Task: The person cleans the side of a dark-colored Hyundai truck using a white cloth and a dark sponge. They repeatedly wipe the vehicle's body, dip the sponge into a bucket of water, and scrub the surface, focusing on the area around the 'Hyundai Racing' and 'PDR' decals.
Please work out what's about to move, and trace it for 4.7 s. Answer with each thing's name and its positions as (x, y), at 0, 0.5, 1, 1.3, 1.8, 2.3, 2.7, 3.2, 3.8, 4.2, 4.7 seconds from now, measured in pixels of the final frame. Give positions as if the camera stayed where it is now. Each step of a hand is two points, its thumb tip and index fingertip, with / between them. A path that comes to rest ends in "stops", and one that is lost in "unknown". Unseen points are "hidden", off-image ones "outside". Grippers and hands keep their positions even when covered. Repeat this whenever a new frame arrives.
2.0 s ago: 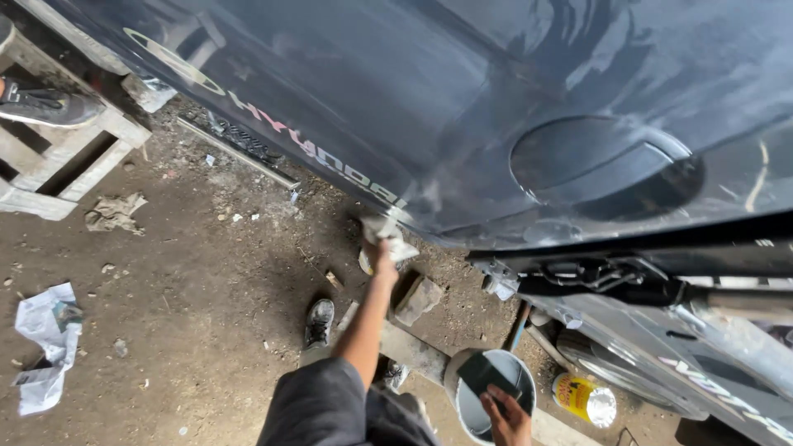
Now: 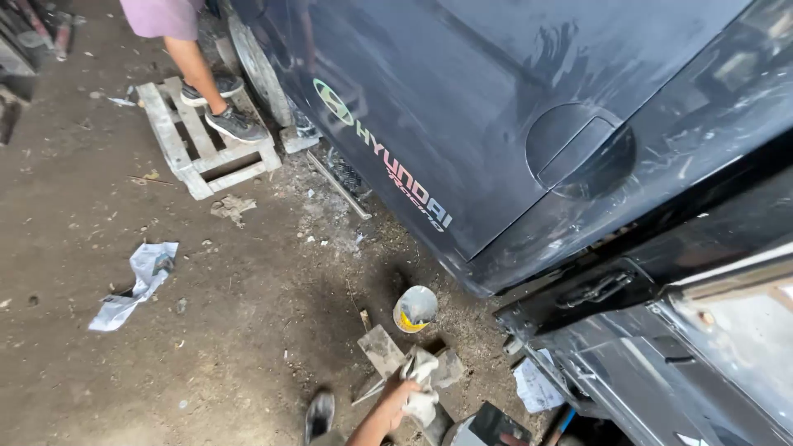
white cloth: (420, 384) (420, 438) outside outside outside outside (472, 428) (503, 338) (536, 243) (492, 290) (585, 210)
dark rectangular sponge: hidden (487, 440) outside outside outside (444, 441) (439, 392) (433, 398) (399, 432) (362, 437) (376, 390)
left hand: (417, 384)/(416, 369) (418, 422)/(419, 415) (320, 438)/outside outside outside (430, 445)/(432, 442) (429, 398)/(432, 393) (416, 399)/(416, 391) (384, 425)/(385, 422) outside/(357, 424) (362, 386)/(362, 385)

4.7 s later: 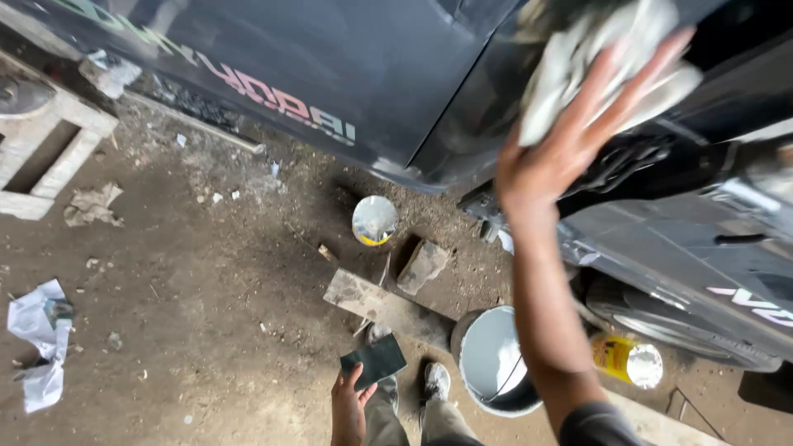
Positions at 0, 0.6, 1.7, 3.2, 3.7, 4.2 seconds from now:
white cloth: (601, 68) (457, 180) (405, 186) outside outside outside
dark rectangular sponge: (373, 361) (347, 390) (330, 417) hidden hidden (339, 308)
left hand: (357, 368)/(355, 361) (333, 401)/(333, 394) (334, 427)/(321, 409) unknown
right hand: (553, 85)/(612, 53) (437, 167)/(468, 167) (417, 180)/(413, 175) (605, 18)/outside outside outside

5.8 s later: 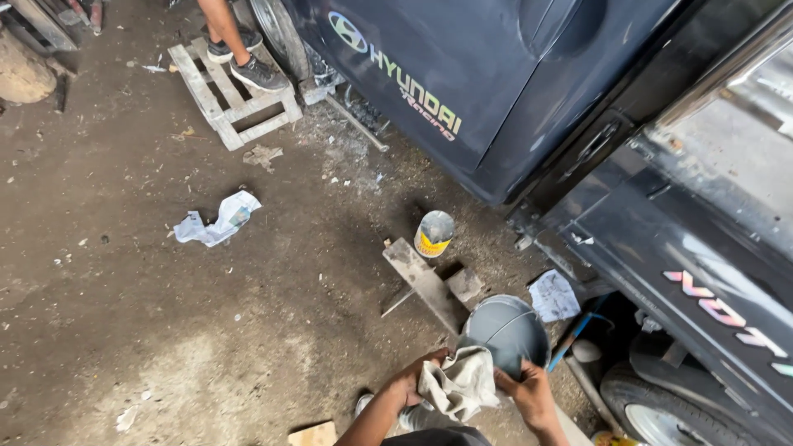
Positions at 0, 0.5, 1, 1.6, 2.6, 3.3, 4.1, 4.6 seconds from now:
white cloth: (458, 383) (373, 391) (395, 385) (473, 408) (495, 377) (517, 371) (526, 389) (515, 389)
dark rectangular sponge: hidden hidden (535, 444) (546, 393) (512, 346) stops
left hand: (450, 349)/(466, 367) (353, 374)/(371, 377) (366, 360)/(400, 366) (469, 385)/(473, 393) (490, 372)/(477, 365) (505, 367)/(494, 367) (536, 370)/(524, 366) (517, 374)/(512, 374)

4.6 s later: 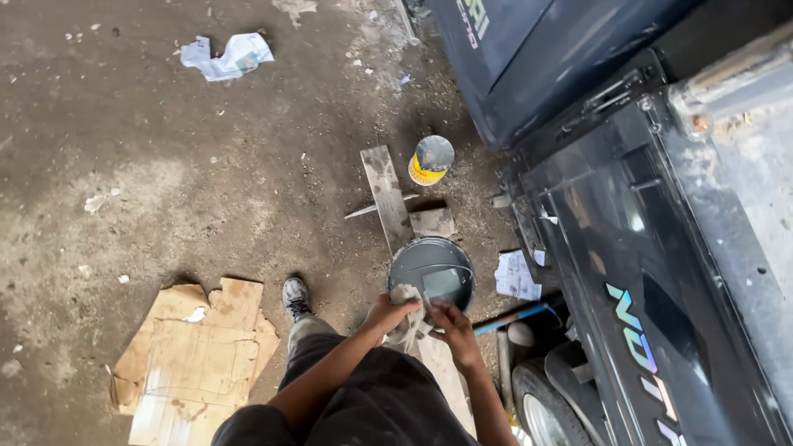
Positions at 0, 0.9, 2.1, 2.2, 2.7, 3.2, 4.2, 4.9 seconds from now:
white cloth: (410, 315) (371, 314) (388, 326) (398, 328) (423, 346) (453, 388) (471, 340) (367, 259)
dark rectangular sponge: (442, 282) (442, 282) (442, 282) (442, 282) (442, 282) (445, 286) (451, 295) (315, 145)
left hand: (417, 303)/(416, 302) (381, 297)/(381, 299) (396, 284)/(408, 303) (402, 290)/(415, 306) (423, 302)/(441, 309) (448, 306)/(434, 287) (446, 296)/(441, 294) (315, 161)/(312, 147)
right hand: (436, 313)/(430, 306) (376, 314)/(381, 310) (373, 327)/(391, 316) (374, 329)/(394, 314) (415, 341)/(417, 323) (443, 381)/(449, 370) (467, 333)/(471, 323) (362, 252)/(374, 244)

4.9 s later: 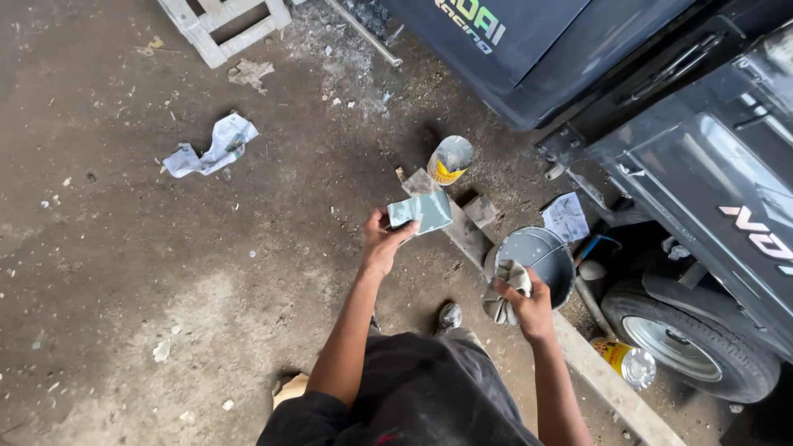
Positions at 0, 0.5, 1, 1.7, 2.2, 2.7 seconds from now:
white cloth: (507, 291) (494, 292) (497, 281) (468, 289) (450, 271) (434, 249)
dark rectangular sponge: (420, 213) (373, 240) (423, 262) (413, 249) (420, 255) (408, 238)
left hand: (415, 225)/(402, 212) (380, 240)/(375, 234) (427, 258)/(427, 258) (424, 253)/(423, 261) (431, 257)/(442, 259) (426, 251)/(428, 242)
right hand: (500, 287)/(504, 274) (480, 289)/(485, 275) (483, 281)/(496, 264) (456, 292)/(464, 271) (438, 276)/(447, 261) (448, 253)/(445, 241)

